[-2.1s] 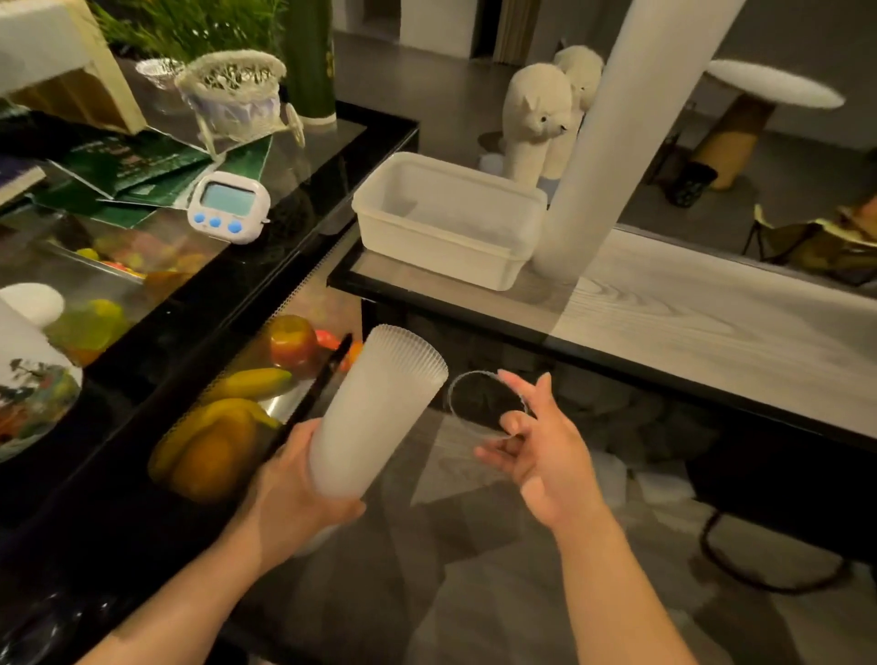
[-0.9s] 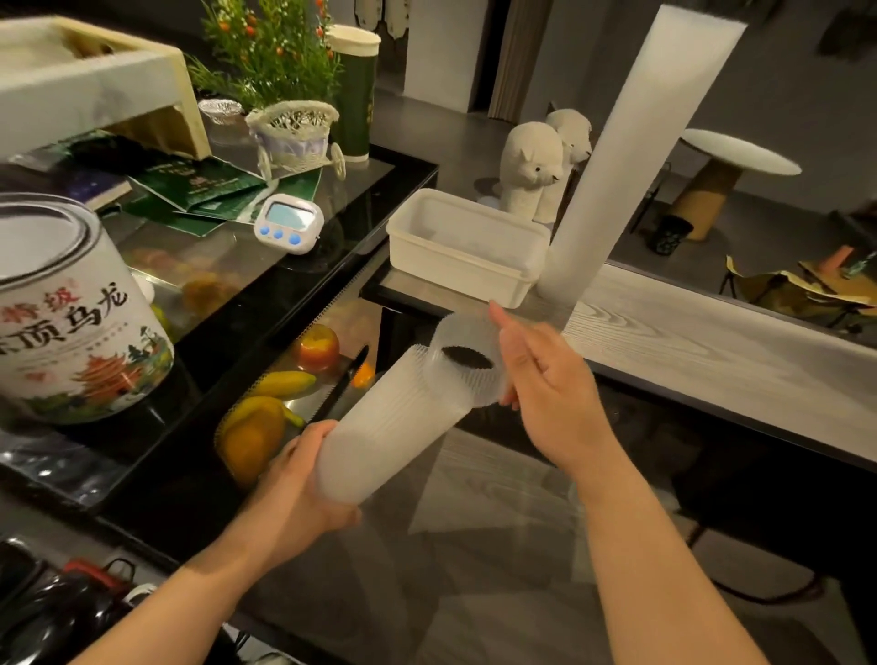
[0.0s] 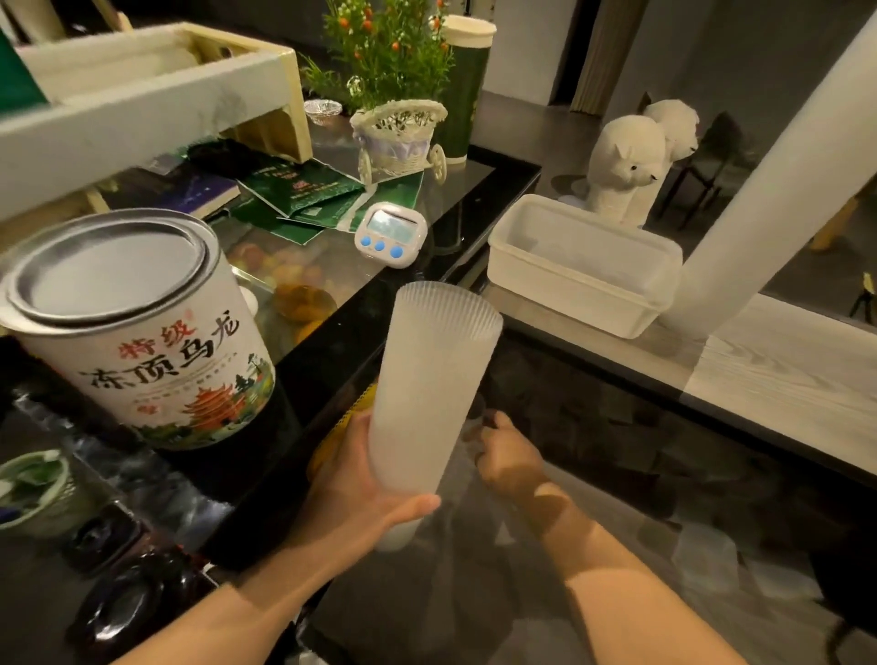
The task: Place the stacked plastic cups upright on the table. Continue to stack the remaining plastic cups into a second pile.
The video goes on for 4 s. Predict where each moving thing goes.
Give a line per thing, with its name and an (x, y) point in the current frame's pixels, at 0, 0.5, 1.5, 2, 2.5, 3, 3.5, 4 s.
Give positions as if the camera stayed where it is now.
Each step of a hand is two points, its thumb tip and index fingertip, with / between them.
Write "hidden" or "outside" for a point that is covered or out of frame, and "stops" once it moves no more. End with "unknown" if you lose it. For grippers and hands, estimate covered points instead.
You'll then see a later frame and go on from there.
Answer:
tall stack of ribbed plastic cups: (429, 391) (440, 392) (619, 455) (718, 454) (835, 336) outside (861, 234) (843, 244)
clear ribbed plastic cup: hidden hidden (797, 431) (860, 423) hidden hidden hidden hidden
left hand: (441, 494)/(386, 404) (439, 501)/(397, 402) (568, 544)/(580, 446) (672, 550)/(669, 438) (831, 497)/(781, 348) (639, 444)/(578, 348) (631, 436)/(604, 353) (632, 504)/(621, 441)
right hand: (482, 448)/(480, 417) (461, 436)/(471, 414) (802, 434)/(745, 406) outside/(829, 327) (767, 446)/(874, 368) (845, 269)/outside (795, 270)/outside (734, 572)/(738, 545)

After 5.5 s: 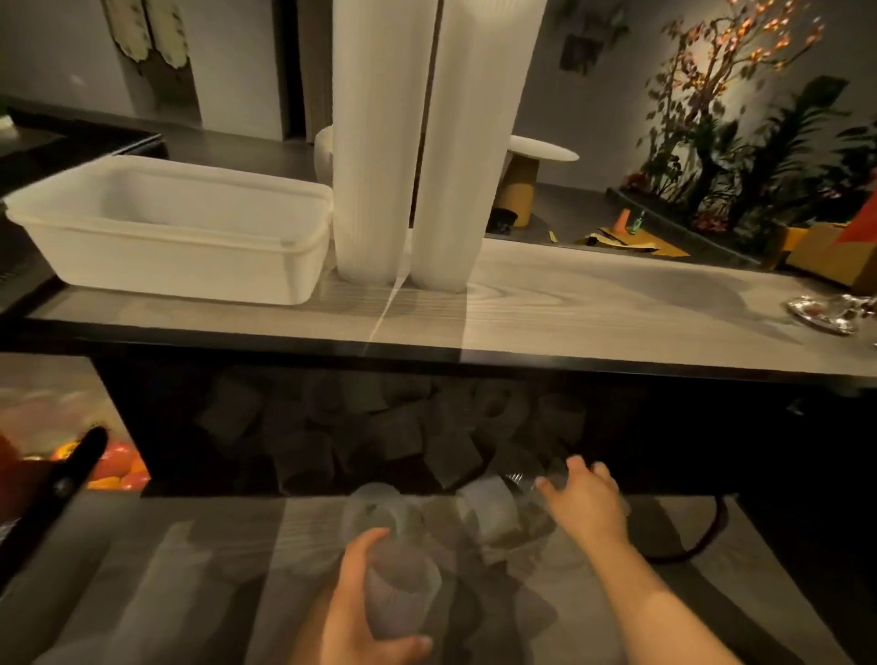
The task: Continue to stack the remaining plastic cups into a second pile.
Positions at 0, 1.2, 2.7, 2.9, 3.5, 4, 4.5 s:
shorter stack of ribbed plastic cups: (400, 587) outside outside outside outside (255, 657) outside
clear ribbed plastic cup: (559, 491) (406, 644) hidden hidden hidden hidden hidden
clear ribbed plastic cup: (489, 509) (489, 509) outside (424, 647) (360, 650) hidden hidden
clear ribbed plastic cup: (374, 514) (374, 514) (374, 514) (374, 514) (374, 514) (374, 521) (295, 594)
left hand: (431, 632)/(393, 528) outside/(355, 581) outside/(383, 621) outside/(374, 625) outside/(309, 585) outside/(262, 581) outside/(224, 575)
right hand: (543, 478)/(568, 472) (411, 655)/(418, 644) outside/(483, 627) outside/(408, 606) outside/(330, 577) (356, 562)/(350, 511) (301, 600)/(276, 583)

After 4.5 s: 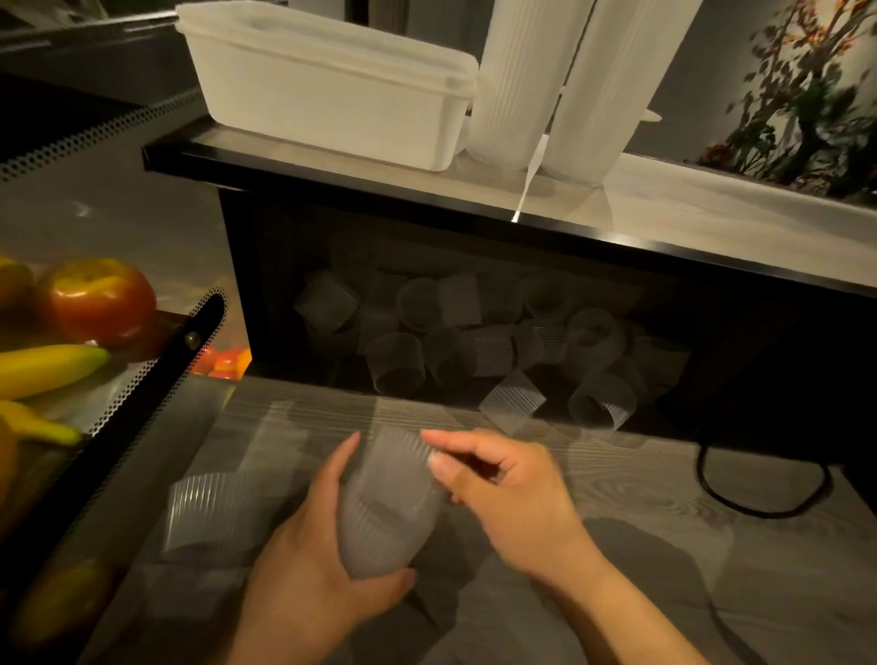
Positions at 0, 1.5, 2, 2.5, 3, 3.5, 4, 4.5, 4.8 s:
shorter stack of ribbed plastic cups: (382, 535) (367, 474) (416, 458) (415, 466) (437, 457) (452, 450) (475, 450) (495, 464) (468, 458)
clear ribbed plastic cup: (210, 513) (426, 425) (432, 436) hidden hidden hidden hidden hidden hidden
clear ribbed plastic cup: (511, 402) (511, 402) (511, 402) (478, 428) (452, 412) hidden hidden hidden hidden
clear ribbed plastic cup: (603, 402) (603, 402) (603, 402) (603, 402) (603, 402) (603, 402) (598, 413) (523, 416) (480, 435)
left hand: (427, 599)/(359, 424) (410, 536)/(344, 347) (444, 515)/(414, 362) (439, 517)/(410, 382) (466, 510)/(409, 363) (479, 504)/(451, 385) (500, 503)/(472, 374) (517, 528)/(478, 368) (484, 516)/(458, 371)
right hand: (433, 459)/(419, 433) (448, 401)/(445, 355) (436, 430)/(410, 411) (458, 438)/(479, 384) (451, 404)/(473, 412) (531, 407)/(541, 376) (597, 423)/(618, 397) (541, 428)/(534, 404) (499, 442)/(463, 410)

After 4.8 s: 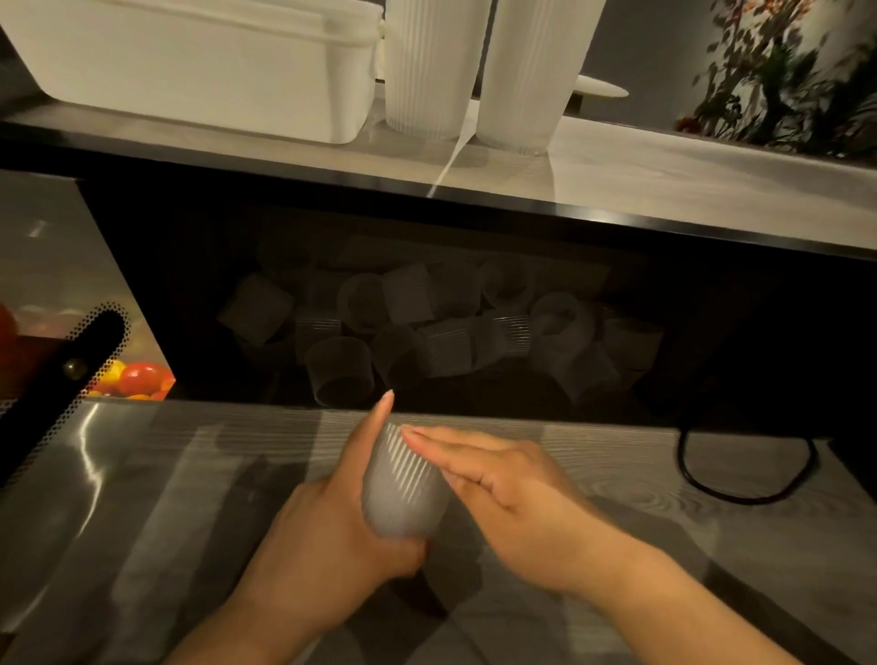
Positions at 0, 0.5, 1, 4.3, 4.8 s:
shorter stack of ribbed plastic cups: (404, 484) (371, 491) (294, 501) hidden hidden
left hand: (429, 549)/(385, 382) (412, 560)/(366, 399) (341, 556)/(284, 402) unknown
right hand: (441, 461)/(395, 428) (549, 336)/(563, 329) (423, 270)/(442, 258) unknown

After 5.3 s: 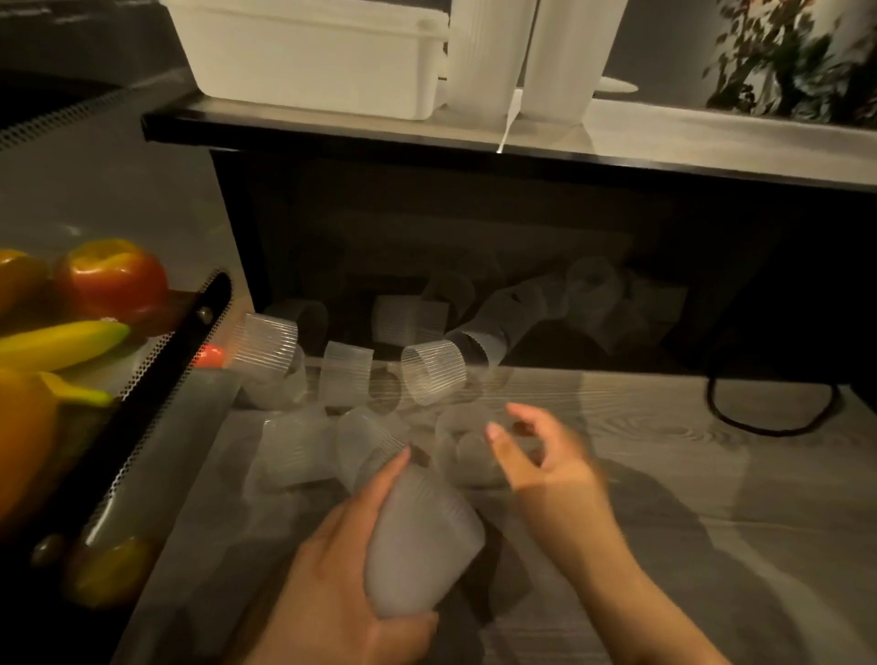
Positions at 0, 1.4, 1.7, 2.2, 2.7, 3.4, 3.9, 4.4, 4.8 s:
shorter stack of ribbed plastic cups: hidden hidden (288, 554) (251, 510) (210, 495) (380, 477) (332, 471) (330, 465) (366, 473)
clear ribbed plastic cup: (370, 444) (365, 438) (380, 436) (271, 459) hidden hidden hidden hidden hidden
clear ribbed plastic cup: (297, 446) (297, 446) (297, 446) (301, 452) (304, 458) (408, 431) hidden hidden hidden
clear ribbed plastic cup: (433, 370) (433, 370) (433, 370) (433, 370) (433, 370) (433, 370) (433, 370) (426, 381) (400, 389)
right hand: (483, 422)/(494, 401) (337, 456)/(366, 387) (383, 384)/(364, 373) (286, 383)/(264, 385) (286, 491)/(287, 422) (375, 414)/(368, 357) (421, 378)/(442, 327) (445, 403)/(423, 351) (423, 379)/(412, 384)

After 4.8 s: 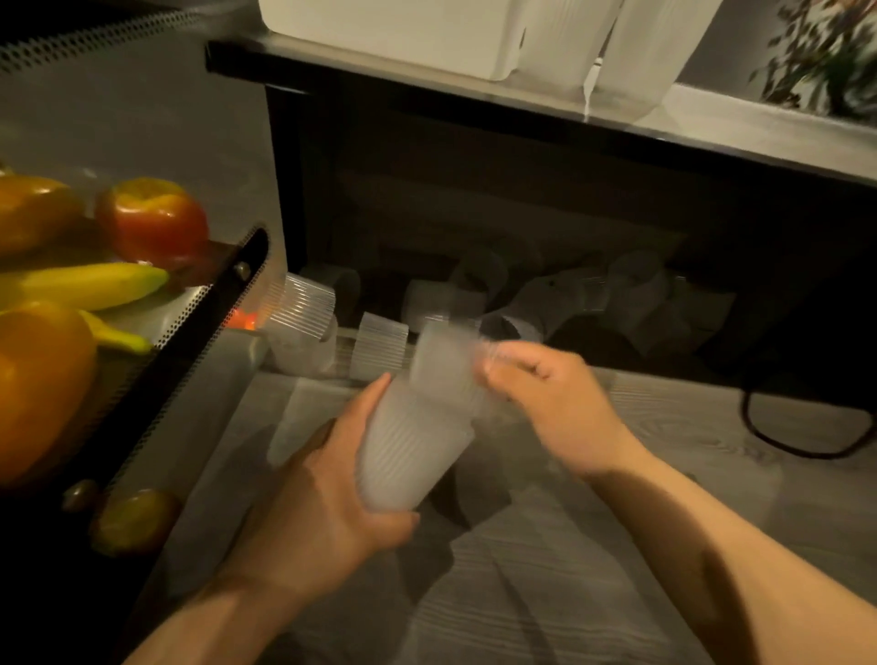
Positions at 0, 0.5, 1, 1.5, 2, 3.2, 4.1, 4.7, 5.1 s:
shorter stack of ribbed plastic cups: (410, 450) (445, 426) (454, 393) (443, 397) (447, 412) (444, 393) (465, 401) (462, 386) (463, 388)
clear ribbed plastic cup: (510, 329) (510, 329) (512, 330) (529, 303) (474, 351) hidden hidden hidden hidden
clear ribbed plastic cup: (441, 303) (441, 303) (441, 303) (441, 303) (441, 303) (447, 305) (522, 336) hidden hidden
left hand: (427, 523)/(385, 364) (471, 496)/(427, 347) (474, 459)/(428, 326) (472, 467)/(420, 374) (478, 472)/(430, 362) (480, 462)/(418, 368) (481, 471)/(437, 369) (492, 463)/(429, 367) (485, 465)/(435, 371)
right hand: (479, 358)/(463, 362) (490, 377)/(463, 369) (514, 330)/(527, 289) (538, 290)/(538, 264) (483, 336)/(454, 307) (447, 319)/(477, 314) (484, 308)/(477, 303) (552, 328)/(570, 332) (534, 287)/(544, 279)

